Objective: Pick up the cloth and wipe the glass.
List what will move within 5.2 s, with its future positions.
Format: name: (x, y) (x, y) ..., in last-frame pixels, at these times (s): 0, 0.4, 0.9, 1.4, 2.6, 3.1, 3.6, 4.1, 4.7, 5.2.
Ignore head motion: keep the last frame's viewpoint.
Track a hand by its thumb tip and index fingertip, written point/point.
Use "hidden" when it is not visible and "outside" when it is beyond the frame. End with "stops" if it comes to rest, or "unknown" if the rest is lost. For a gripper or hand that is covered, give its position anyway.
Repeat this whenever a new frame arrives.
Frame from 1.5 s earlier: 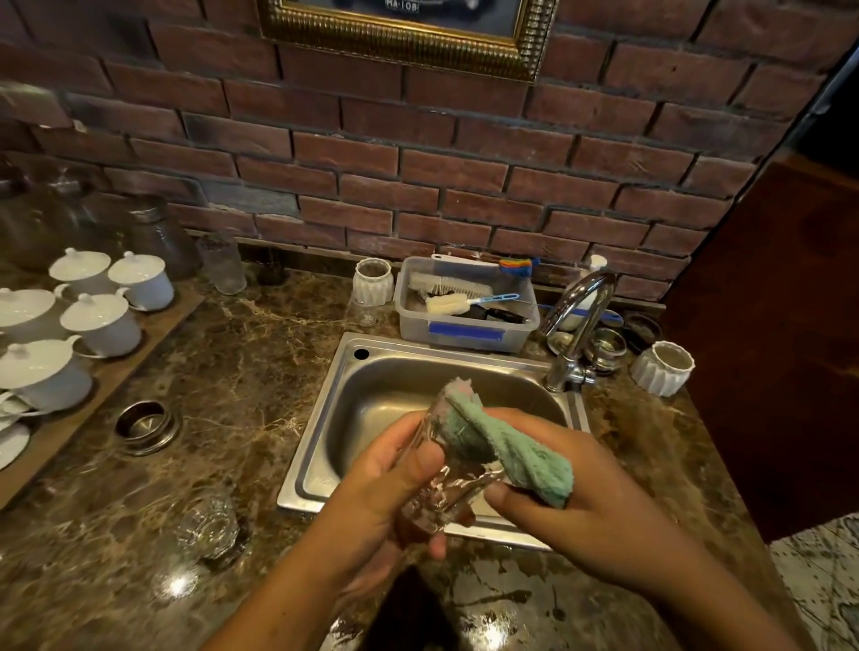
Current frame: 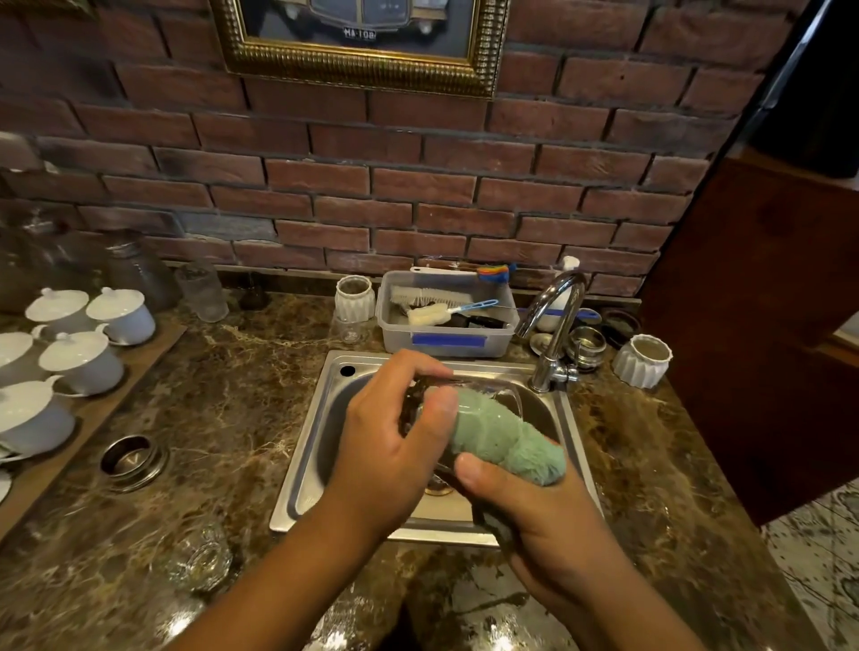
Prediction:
green cleaning cloth: (502, 438) (488, 493) (560, 447) (536, 478) (608, 488) (476, 551) (416, 569) (402, 592) (408, 621) (443, 623)
small clear drinking glass: (459, 427) (460, 449) (500, 430) (489, 444) (544, 475) (439, 617) (318, 556) (294, 551) stops
left hand: (442, 386)/(452, 381) (461, 380)/(472, 406) (483, 388)/(503, 385) (466, 377)/(494, 399) (539, 471)/(548, 436) (463, 551)/(496, 554) (346, 592)/(316, 533) (321, 583)/(287, 527) (410, 611)/(413, 568) (422, 610)/(414, 601)
right hand: (460, 469)/(443, 430) (468, 505)/(444, 466) (490, 470)/(477, 435) (470, 494)/(463, 444) (550, 521)/(521, 482) (470, 542)/(444, 539) (410, 574)/(410, 544) (398, 621)/(405, 570) (420, 640)/(390, 599) (462, 614)/(472, 612)

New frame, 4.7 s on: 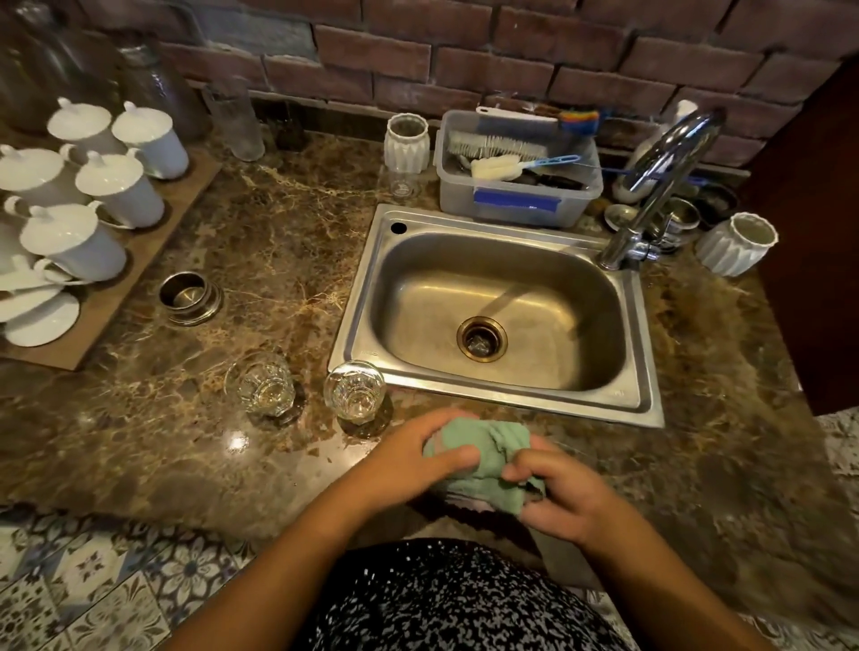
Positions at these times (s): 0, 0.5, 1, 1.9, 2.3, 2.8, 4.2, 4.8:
small clear drinking glass: (356, 395) (356, 395) (356, 395) (338, 396) (340, 401) (202, 434) outside outside
small clear drinking glass: (262, 384) (262, 384) (262, 384) (294, 393) (283, 399) (112, 478) outside outside
left hand: (481, 453)/(481, 418) (475, 455)/(468, 446) (460, 455)/(444, 423) (282, 417)/(302, 357) (274, 415)/(285, 366) (111, 508)/(91, 439) outside outside
right hand: (490, 478)/(459, 442) (512, 461)/(522, 461) (513, 457)/(534, 433) (323, 421)/(326, 355) (327, 416)/(329, 364) (200, 467)/(178, 402) outside outside

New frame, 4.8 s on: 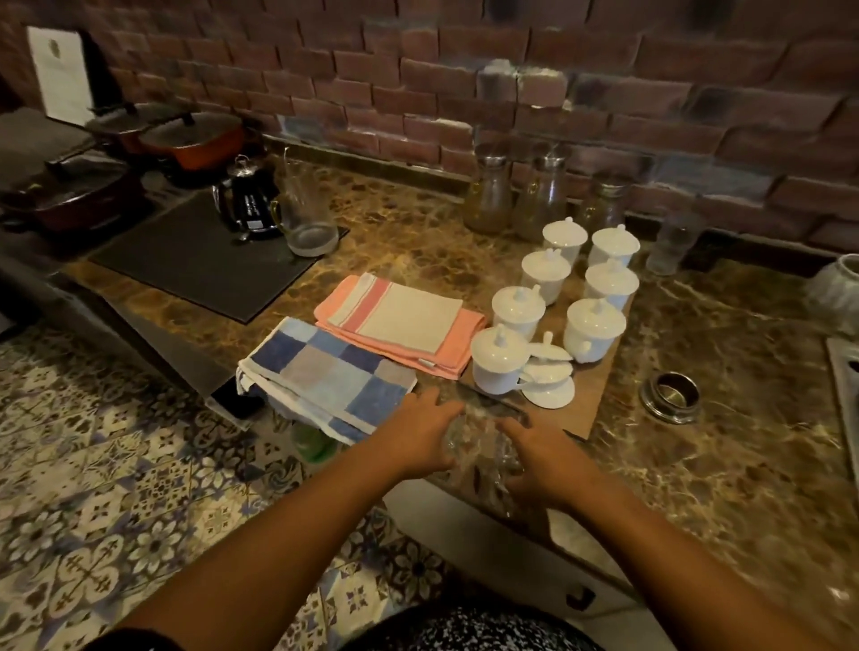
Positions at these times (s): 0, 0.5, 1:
small clear drinking glass: (509, 456) (533, 443) (530, 446)
small clear drinking glass: (459, 435) (472, 416) (469, 413)
left hand: (462, 450)/(466, 403) (474, 435)/(491, 395) (468, 431)/(491, 394)
right hand: (500, 479)/(492, 419) (519, 452)/(528, 402) (515, 454)/(531, 405)

